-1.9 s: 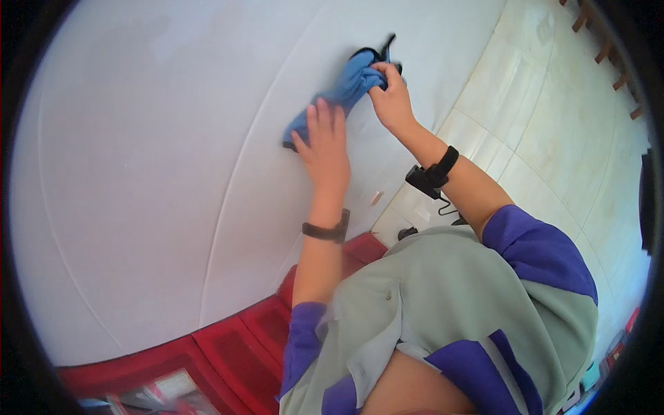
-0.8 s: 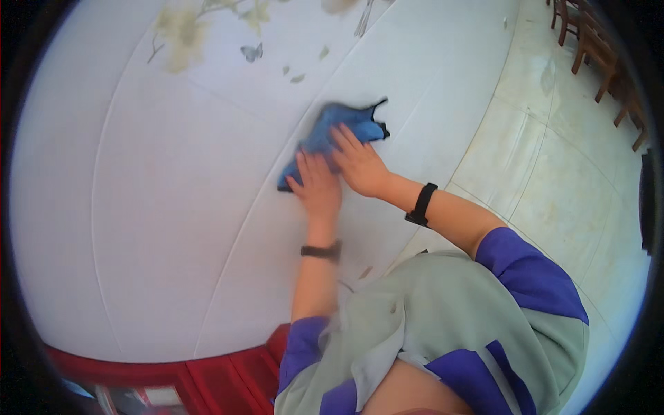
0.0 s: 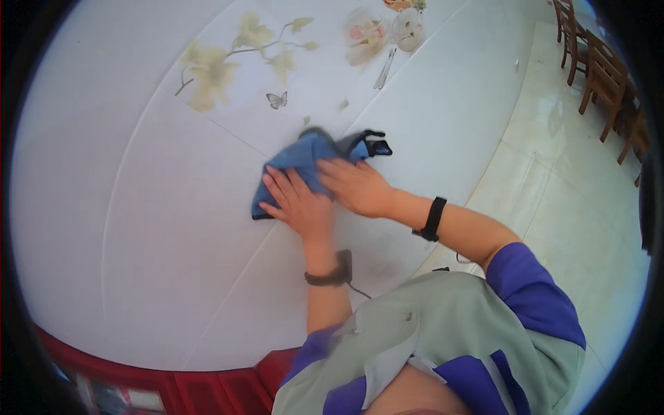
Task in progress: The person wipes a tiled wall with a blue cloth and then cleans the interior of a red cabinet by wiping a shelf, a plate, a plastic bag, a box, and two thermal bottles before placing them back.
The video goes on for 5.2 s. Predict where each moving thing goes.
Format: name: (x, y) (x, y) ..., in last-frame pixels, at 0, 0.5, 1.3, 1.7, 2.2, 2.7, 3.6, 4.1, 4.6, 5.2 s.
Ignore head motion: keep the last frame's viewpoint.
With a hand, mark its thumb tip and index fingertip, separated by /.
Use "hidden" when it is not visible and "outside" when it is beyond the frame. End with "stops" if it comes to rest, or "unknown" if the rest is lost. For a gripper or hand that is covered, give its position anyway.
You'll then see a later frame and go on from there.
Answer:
blue cloth with black trim: (309, 166) (379, 110) (396, 70) (377, 25) (387, 6) outside outside (270, 115) (205, 31) outside
left hand: (305, 184)/(284, 167) (383, 141)/(366, 119) (408, 97)/(400, 79) (393, 46)/(366, 27) (407, 28)/(387, 11) (397, 23)/(378, 10) (350, 26)/(324, 4) (293, 138)/(257, 144) (212, 63)/(177, 52) (322, 4)/outside
right hand: (337, 193)/(318, 173) (395, 121)/(385, 92) (411, 76)/(408, 56) (402, 25)/(392, 8) (409, 14)/(395, 1) (399, 4)/outside outside (303, 126)/(269, 120) (237, 22)/(203, 6) outside

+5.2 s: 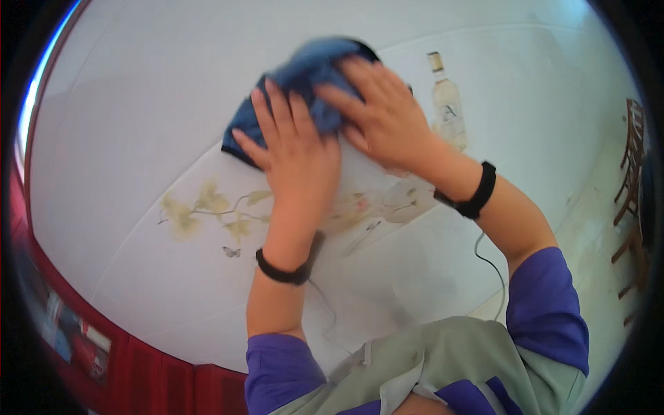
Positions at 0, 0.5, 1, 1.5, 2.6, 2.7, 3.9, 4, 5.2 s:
blue cloth with black trim: (306, 88) (478, 178) (500, 162) (524, 188) (530, 200) (526, 202) (513, 126) (515, 137) (512, 52)
left hand: (323, 132)/(294, 92) (479, 200)/(481, 180) (507, 178)/(507, 161) (527, 201)/(530, 189) (536, 206)/(538, 195) (530, 209)/(532, 198) (517, 144)/(503, 118) (519, 153)/(507, 128) (512, 70)/(505, 46)
right hand: (347, 118)/(325, 90) (479, 201)/(487, 177) (492, 207)/(504, 183) (513, 210)/(524, 195) (523, 208)/(529, 205) (518, 212)/(524, 210) (525, 145)/(520, 133) (526, 153)/(522, 143) (528, 74)/(525, 48)

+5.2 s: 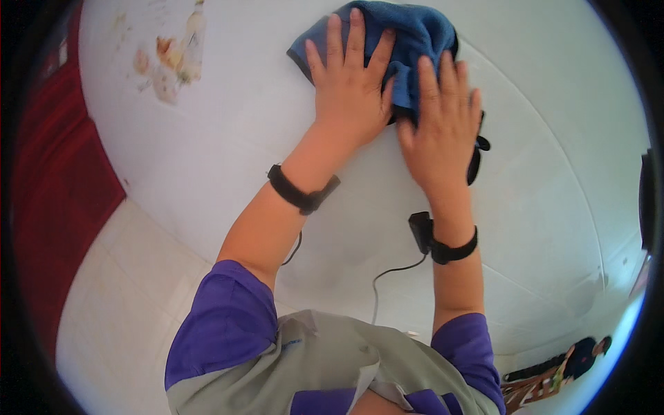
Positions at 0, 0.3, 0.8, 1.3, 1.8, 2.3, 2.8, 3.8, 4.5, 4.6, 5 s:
blue cloth with black trim: (394, 57) (306, 194) (322, 172) (242, 239) (215, 169) (205, 215) (194, 173) (156, 171) (161, 192) (144, 158) (138, 178)
left hand: (389, 89)/(385, 39) (321, 207)/(295, 188) (336, 199)/(317, 170) (263, 237)/(253, 229) (230, 177)/(214, 161) (232, 215)/(212, 210) (210, 182)/(188, 171) (168, 177)/(160, 177) (177, 186)/(170, 185) (157, 162)/(149, 158) (147, 178)/(143, 183)
right hand: (410, 116)/(420, 64) (325, 220)/(312, 195) (346, 200)/(338, 179) (256, 255)/(247, 247) (235, 212)/(216, 190) (212, 228)/(195, 219) (206, 197)/(191, 185) (160, 186)/(150, 179) (159, 197)/(155, 195) (144, 171)/(138, 168) (136, 184)/(134, 183)

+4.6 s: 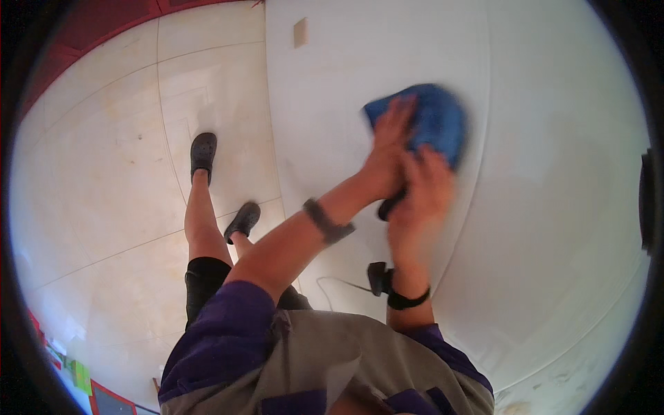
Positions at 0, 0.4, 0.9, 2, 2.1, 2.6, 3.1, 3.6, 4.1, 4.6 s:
blue cloth with black trim: (425, 130) (343, 47) (346, 44) (363, 11) (339, 60) (483, 164) (346, 175) (452, 130) outside hidden
left hand: (423, 159)/(423, 119) (354, 70)/(331, 48) (353, 76)/(353, 51) (376, 30)/(363, 4) (350, 78)/(342, 58) (461, 175)/(483, 146) (339, 174)/(343, 163) (435, 132)/(442, 105) outside unknown
right hand: (407, 183)/(407, 154) (335, 75)/(331, 60) (351, 72)/(338, 53) (361, 62)/(354, 30) (342, 102)/(332, 74) (431, 233)/(447, 208) (363, 225)/(356, 204) (430, 189)/(433, 165) (378, 35)/(389, 13) unknown

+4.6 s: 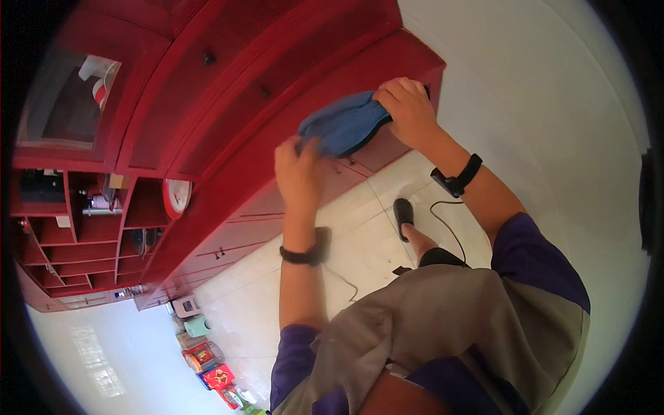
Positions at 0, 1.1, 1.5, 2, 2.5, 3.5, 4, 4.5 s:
blue cloth with black trim: (345, 122) (355, 112) (352, 118) (301, 155) (319, 143) (237, 210) (222, 224) (203, 239)
left hand: (317, 152)/(316, 137) (354, 135)/(341, 120) (350, 136)/(339, 120) (304, 165)/(287, 159) (317, 168)/(307, 150) (247, 228)/(232, 216) (229, 239)/(218, 228) (204, 246)/(197, 240)
right hand: (393, 117)/(379, 98) (366, 108)/(363, 87) (362, 125)/(361, 108) (325, 169)/(307, 152) (344, 152)/(326, 134) (251, 214)/(240, 209) (232, 229)/(226, 223) (212, 248)/(207, 239)

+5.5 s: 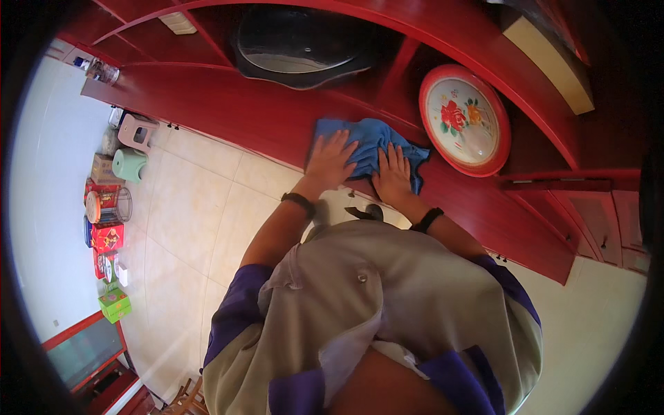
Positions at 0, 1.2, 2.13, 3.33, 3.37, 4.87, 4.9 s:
blue cloth with black trim: (368, 149) (426, 136) (534, 102) (520, 100) (522, 101) (475, 68) (484, 70)
clear and orange plastic bag: hidden outside outside outside outside (469, 40) (467, 42)
left hand: (353, 163)/(353, 141) (389, 140)/(400, 123) (519, 112)/(526, 95) (527, 49)/(528, 60) (530, 46)/(531, 58) (439, 76)/(469, 64) (440, 76)/(467, 64)
right hand: (374, 174)/(380, 148) (452, 169)/(465, 148) (545, 122)/(551, 105) (535, 101)/(550, 86) (537, 104)/(554, 92) (478, 91)/(473, 65) (488, 89)/(483, 65)

